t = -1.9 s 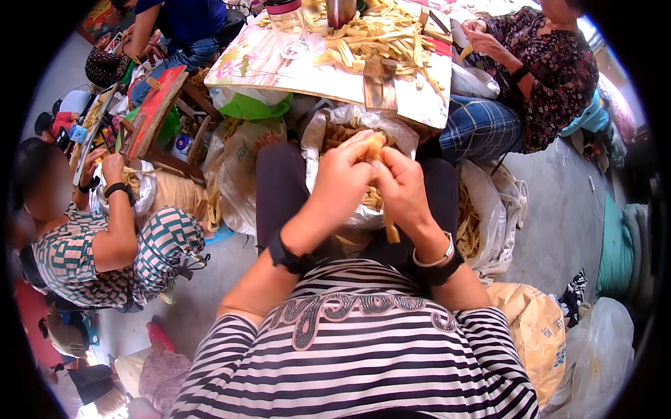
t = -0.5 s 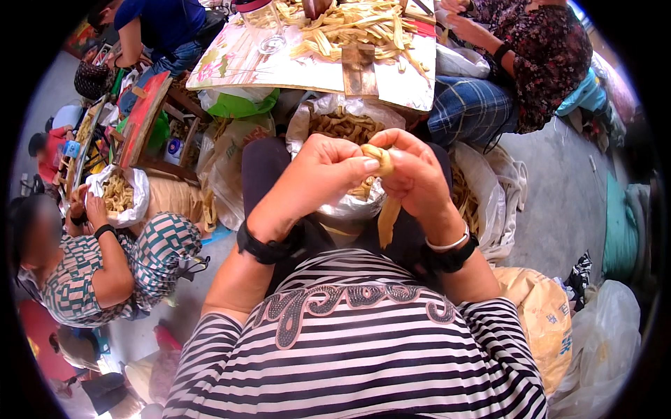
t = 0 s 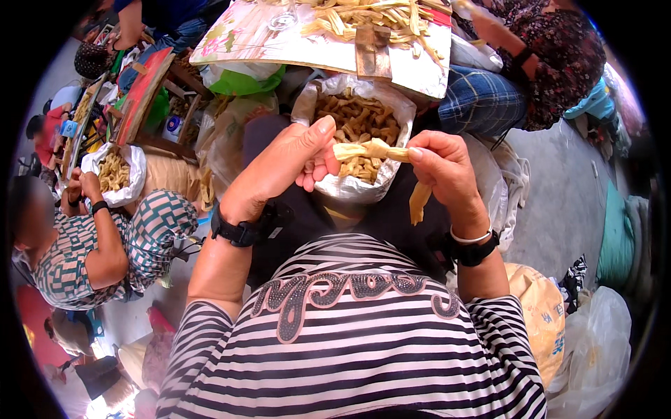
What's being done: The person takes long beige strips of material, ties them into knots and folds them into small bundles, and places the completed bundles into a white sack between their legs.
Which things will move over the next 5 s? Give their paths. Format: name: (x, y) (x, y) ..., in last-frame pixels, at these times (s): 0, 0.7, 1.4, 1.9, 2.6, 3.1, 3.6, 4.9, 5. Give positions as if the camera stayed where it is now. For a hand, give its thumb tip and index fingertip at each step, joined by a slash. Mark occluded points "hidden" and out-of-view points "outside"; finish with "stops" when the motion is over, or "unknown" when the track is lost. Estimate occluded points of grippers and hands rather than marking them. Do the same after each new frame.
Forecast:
short beige strip: (377, 151) (374, 168) (426, 138) (436, 157) (334, 134) (359, 137) (372, 155) (370, 151) (369, 150)
left hand: (336, 127)/(332, 167) (358, 183)/(353, 164) (361, 180)/(344, 206) (389, 227)/(370, 234) (284, 70)/(308, 84) (365, 137)/(373, 118) (359, 145)/(359, 144) (342, 140)/(332, 138) (343, 139)/(333, 131)
right hand: (413, 149)/(406, 156) (395, 166)/(389, 172) (449, 157)/(421, 113) (455, 120)/(434, 111) (343, 141)/(340, 162) (359, 150)/(362, 144) (378, 150)/(378, 162) (399, 147)/(398, 160) (396, 148)/(396, 160)

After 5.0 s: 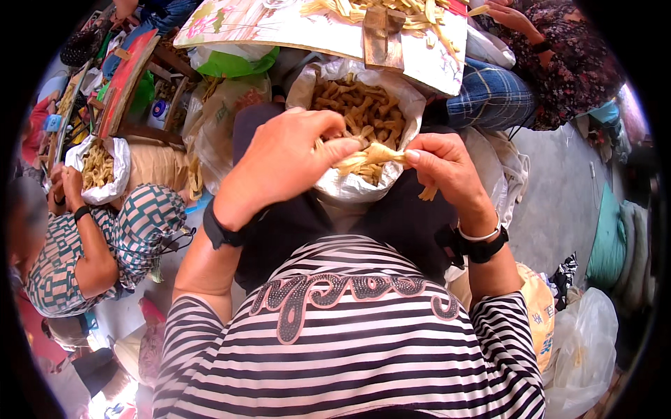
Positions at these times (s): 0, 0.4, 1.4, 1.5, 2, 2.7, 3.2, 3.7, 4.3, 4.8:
short beige strip: (377, 155) (390, 123) (395, 59) (401, 51) (373, 42) (354, 52) (382, 101) (369, 143) hidden hidden
left hand: (348, 142)/(336, 130) (366, 130)/(360, 126) (402, 77)/(387, 43) (393, 67)/(383, 44) (366, 49)/(359, 38) (359, 63)/(354, 53) (389, 112)/(385, 91) (344, 120)/(335, 147) (365, 144)/(359, 138) (387, 163)/(380, 160)
right hand: (408, 154)/(405, 165) (414, 119)/(416, 127) (428, 34)/(423, 25) (430, 32)/(421, 27) (403, 44)/(403, 46) (428, 43)/(425, 25) (412, 100)/(404, 120) (398, 142)/(386, 148) (451, 218)/(452, 219) (588, 216)/(587, 211)

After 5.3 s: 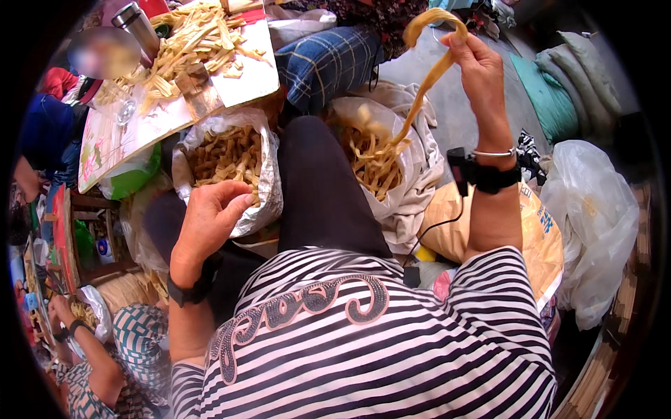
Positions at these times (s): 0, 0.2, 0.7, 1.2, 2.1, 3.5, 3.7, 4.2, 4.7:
long beige strip: (435, 73) (356, 7) (206, 175) (91, 152) (185, 110) (205, 152) (206, 155) (206, 149) (211, 154)
left hand: (248, 197)/(248, 193) (245, 167)/(247, 144) (56, 233)/(75, 236) (43, 306)/(57, 307) (184, 163)/(205, 148) (191, 157)/(194, 151) (197, 163)/(202, 163) (198, 152)/(188, 151) (182, 165)/(186, 191)
right hand: (454, 37)/(446, 30) (357, 29)/(332, 43) (302, 147)/(308, 144) unknown

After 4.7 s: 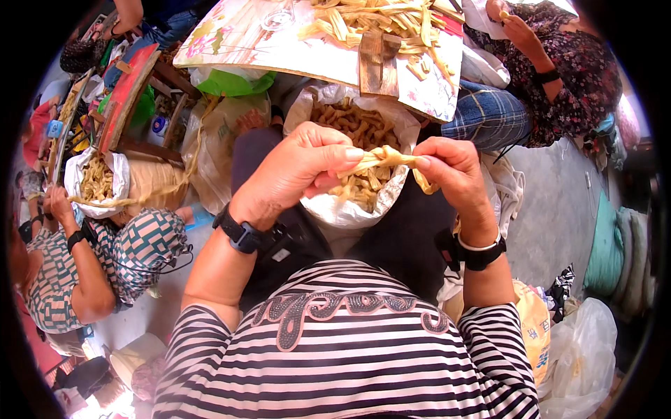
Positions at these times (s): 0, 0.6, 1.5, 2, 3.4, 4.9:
long beige strip: (386, 157) (383, 141) (335, 116) (362, 141) (374, 168) (366, 111)
left hand: (359, 150)/(341, 177) (362, 149)/(353, 151) (299, 76)/(329, 91) (365, 154)/(371, 115) (350, 161)/(326, 192) (375, 114)/(384, 124)
right hand: (417, 158)/(413, 163) (401, 140)/(402, 144) (350, 131)/(350, 137) (356, 156)/(354, 136) (402, 160)/(385, 166) (379, 112)/(380, 136)

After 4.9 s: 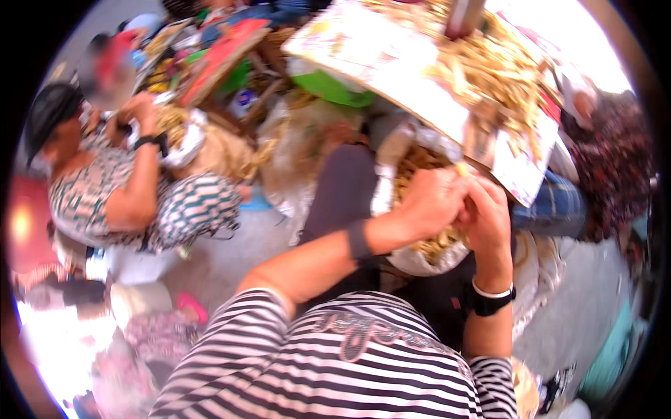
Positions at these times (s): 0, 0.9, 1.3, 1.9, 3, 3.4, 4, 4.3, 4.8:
long beige strip: (461, 172) (474, 201) (464, 250) (470, 240) (447, 242) (455, 242) (489, 135) (501, 224) (435, 186)
left hand: (470, 178)/(472, 189) (468, 217)/(479, 202) (457, 236)/(458, 227) (458, 219)/(454, 214) (436, 214)/(420, 207) (450, 242)/(456, 220) (470, 130)/(464, 124) (459, 161)/(451, 151) (393, 95)/(416, 120)
right hand: (471, 176)/(466, 199) (463, 208)/(457, 196) (473, 228)/(463, 241) (488, 248)/(470, 233) (467, 250)/(467, 247) (460, 246)/(462, 242) (500, 139)/(499, 144) (507, 151)/(503, 165) (439, 198)/(440, 211)

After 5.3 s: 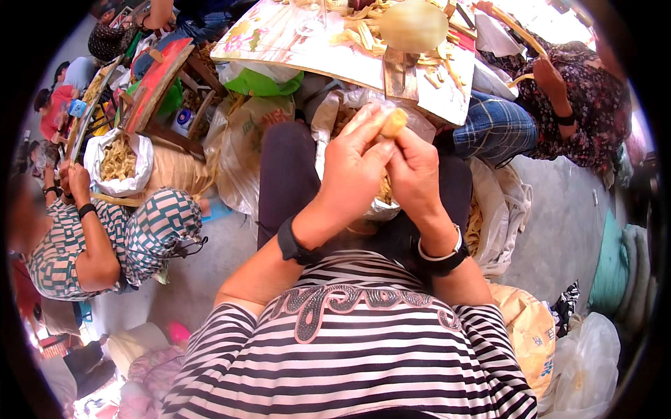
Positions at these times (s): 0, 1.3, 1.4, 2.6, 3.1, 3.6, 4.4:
long beige strip: (393, 125) (416, 162) (416, 163) (417, 133) (450, 145) (361, 110) (399, 161)
left hand: (382, 138)/(389, 115) (411, 171)/(394, 164) (413, 170)/(394, 165) (393, 133)/(384, 133) (392, 109)/(378, 107) (300, 41)/(326, 59) (381, 153)/(384, 147)
right hand: (385, 141)/(382, 130) (426, 161)/(411, 160) (426, 163)/(411, 162) (434, 129)/(434, 133) (431, 95)/(430, 106) (377, 129)/(378, 131) (404, 144)/(398, 154)

